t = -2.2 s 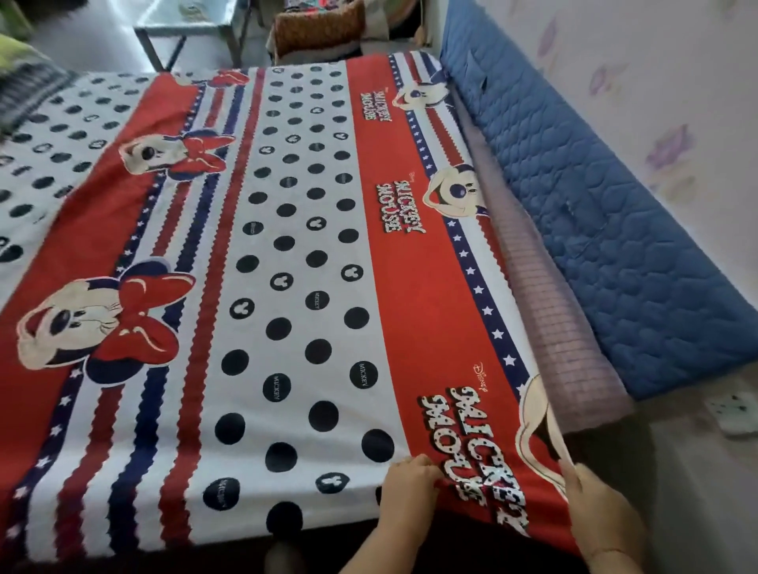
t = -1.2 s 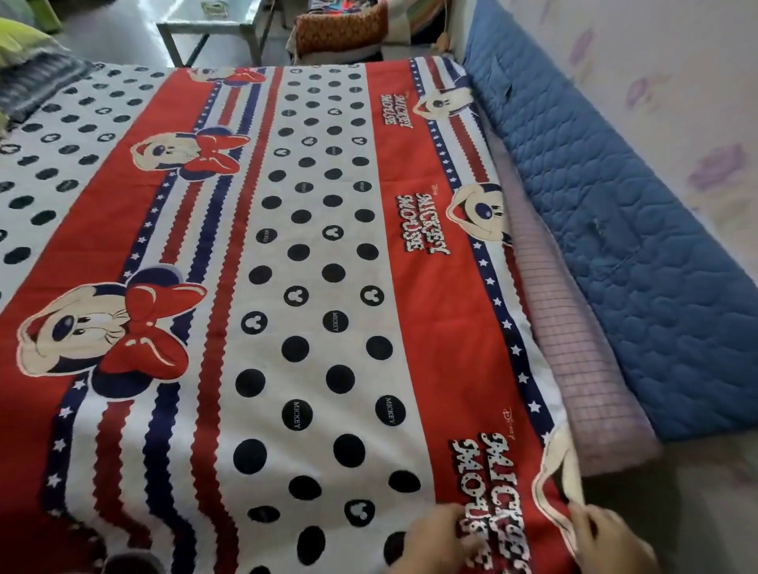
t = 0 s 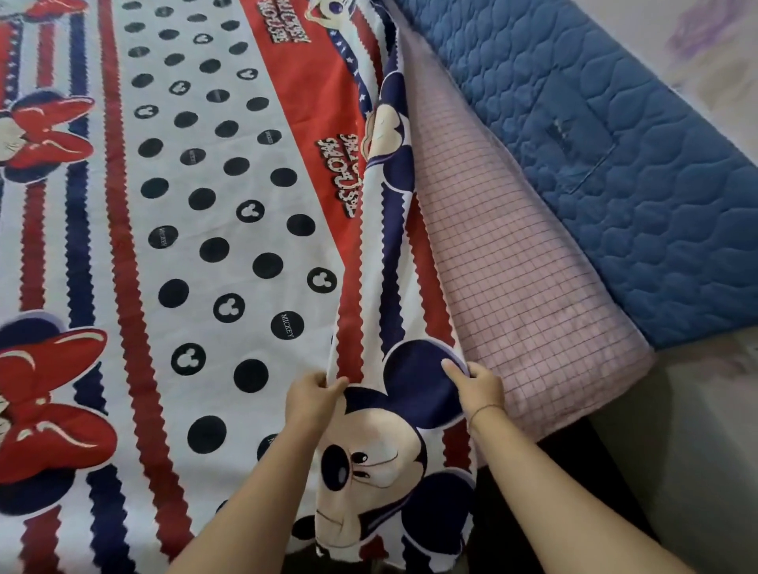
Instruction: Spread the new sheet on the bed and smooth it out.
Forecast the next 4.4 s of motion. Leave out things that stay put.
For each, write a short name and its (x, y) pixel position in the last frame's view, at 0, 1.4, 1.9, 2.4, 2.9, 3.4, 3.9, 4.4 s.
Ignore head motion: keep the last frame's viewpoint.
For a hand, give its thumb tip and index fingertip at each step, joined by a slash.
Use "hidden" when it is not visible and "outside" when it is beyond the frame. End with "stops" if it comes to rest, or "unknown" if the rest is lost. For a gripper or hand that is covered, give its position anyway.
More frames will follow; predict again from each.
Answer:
Mickey Mouse patterned bed sheet: (213, 272) (303, 234) (321, 220) (346, 219) (335, 221) (359, 211) (444, 223) (496, 215)
left hand: (348, 374)/(341, 393) (451, 343)/(457, 350) (469, 328)/(456, 280) (453, 350)/(466, 337) (458, 345)/(459, 337) (532, 330)/(527, 327) (589, 283)/(587, 272) (678, 281)/(671, 259)
right hand: (444, 361)/(459, 384) (476, 368)/(478, 359) (496, 397)/(495, 400) (494, 447)/(502, 451) (495, 450)/(501, 450) (511, 367)/(506, 359) (681, 382)/(712, 406) (648, 372)/(654, 375)

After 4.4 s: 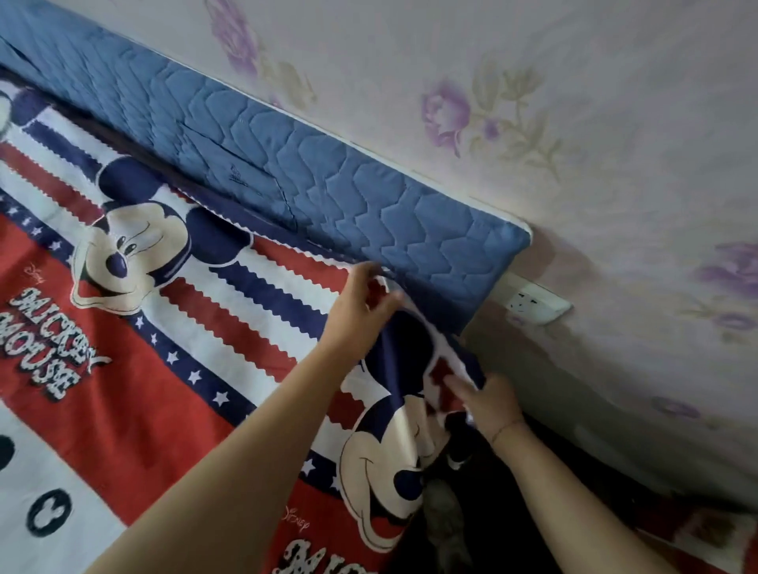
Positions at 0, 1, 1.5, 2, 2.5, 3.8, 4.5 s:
Mickey Mouse patterned bed sheet: (166, 343) (263, 355) (243, 343) (209, 333) (106, 330) outside outside
left hand: (400, 293)/(388, 269) (419, 354)/(405, 310) (395, 349)/(382, 306) (409, 322)/(396, 299) (206, 337)/(170, 319) (109, 241)/(75, 234) (80, 202)/(53, 193)
right hand: (447, 378)/(451, 381) (508, 369)/(517, 359) (401, 357)/(406, 328) (411, 333)/(425, 321) (314, 297)/(331, 271) (200, 201)/(233, 204) (147, 173)/(176, 176)

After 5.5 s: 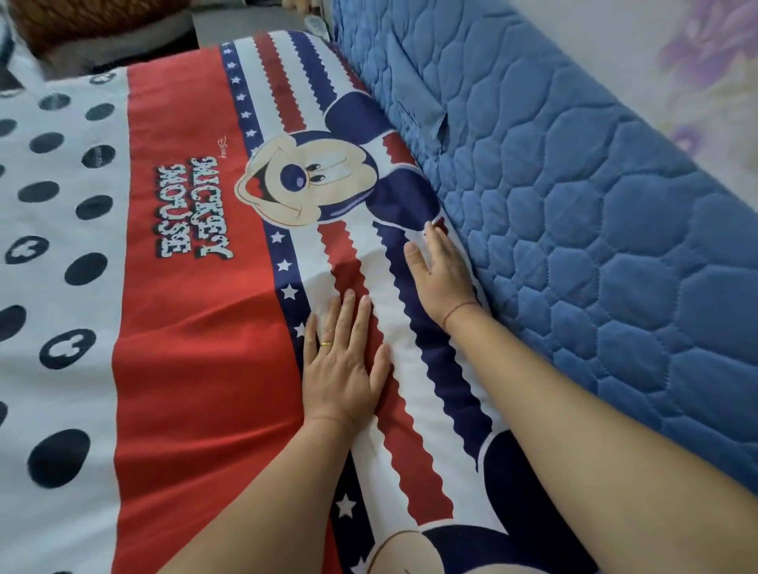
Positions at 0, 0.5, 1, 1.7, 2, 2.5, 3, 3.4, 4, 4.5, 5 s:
Mickey Mouse patterned bed sheet: (225, 302) (253, 313) (247, 438) outside outside hidden hidden hidden hidden hidden hidden
left hand: (380, 340)/(360, 299) (375, 340)/(358, 299) (398, 475)/(356, 412) outside unknown
right hand: (410, 242)/(431, 220) (427, 453)/(454, 400) (464, 560)/(490, 487) outside outside unknown

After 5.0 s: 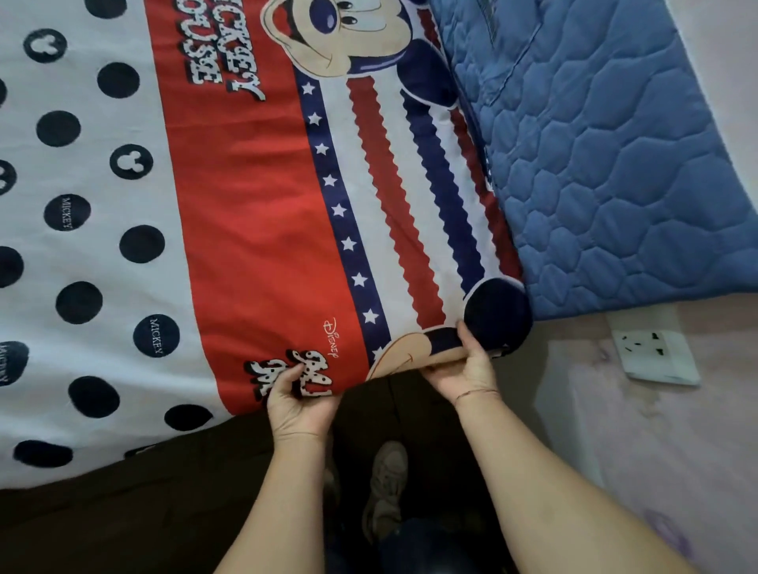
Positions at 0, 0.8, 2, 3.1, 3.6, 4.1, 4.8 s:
Mickey Mouse patterned bed sheet: (243, 213) (259, 198) (176, 209) outside outside outside outside
left hand: (313, 366)/(309, 333) (387, 311)/(385, 304) (254, 389)/(273, 400) outside outside outside outside
right hand: (446, 315)/(440, 310) (557, 291)/(542, 263) (464, 359)/(424, 362) (106, 428)/(143, 437) (78, 436)/(77, 438) (41, 447)/(47, 451) (57, 447)/(75, 431)

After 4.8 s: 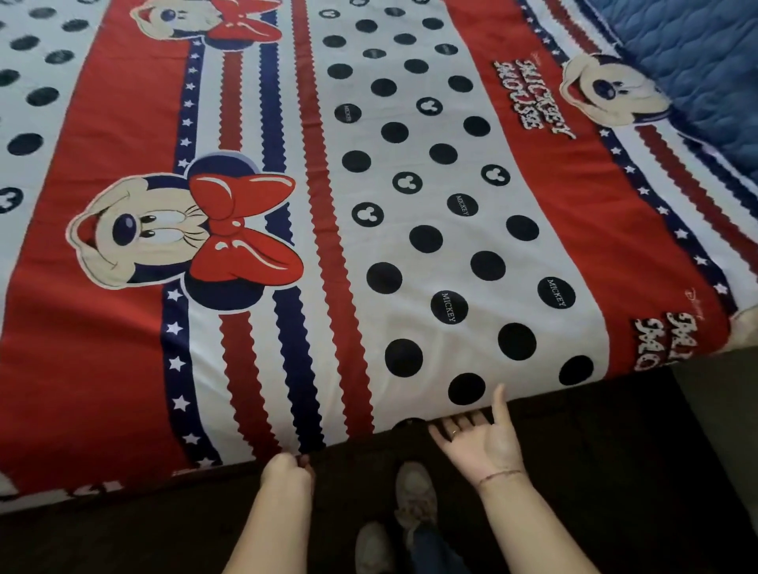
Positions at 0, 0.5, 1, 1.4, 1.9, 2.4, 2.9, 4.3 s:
Mickey Mouse patterned bed sheet: (343, 231) (320, 246) (331, 257) (321, 247) (334, 244) (339, 253) (385, 245) (120, 230)
left hand: (290, 441)/(296, 443) (229, 426)/(282, 418) (230, 386)/(265, 370) (220, 374)/(251, 330) (243, 394)/(267, 357) (363, 401)/(360, 368) (414, 358)/(404, 320) (135, 433)/(202, 424)
right hand: (491, 377)/(455, 381) (507, 378)/(472, 378) (503, 341)/(457, 350) (495, 316)/(456, 315) (505, 331)/(473, 313) (549, 349)/(518, 341) (610, 315)/(562, 296) (267, 408)/(255, 447)

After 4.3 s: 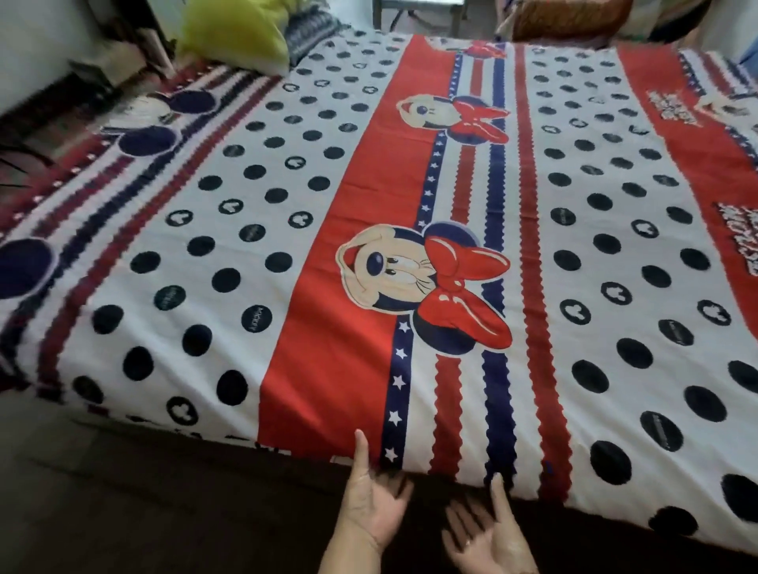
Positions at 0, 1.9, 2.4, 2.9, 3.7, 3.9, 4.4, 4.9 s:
Mickey Mouse patterned bed sheet: (403, 266) (178, 228) (187, 237) (133, 244) (129, 247) (141, 245) (130, 234) (144, 220)
left hand: (368, 428)/(399, 440) outside outside/(19, 356) outside outside/(8, 361) outside/(39, 338) outside/(30, 291) outside/(22, 291)
right hand: (481, 452)/(456, 483) (146, 374)/(159, 398) (139, 378)/(153, 398) (107, 374)/(126, 397) (130, 384)/(151, 417) (163, 378)/(177, 394) (185, 349)/(194, 351) (191, 337)/(208, 330)

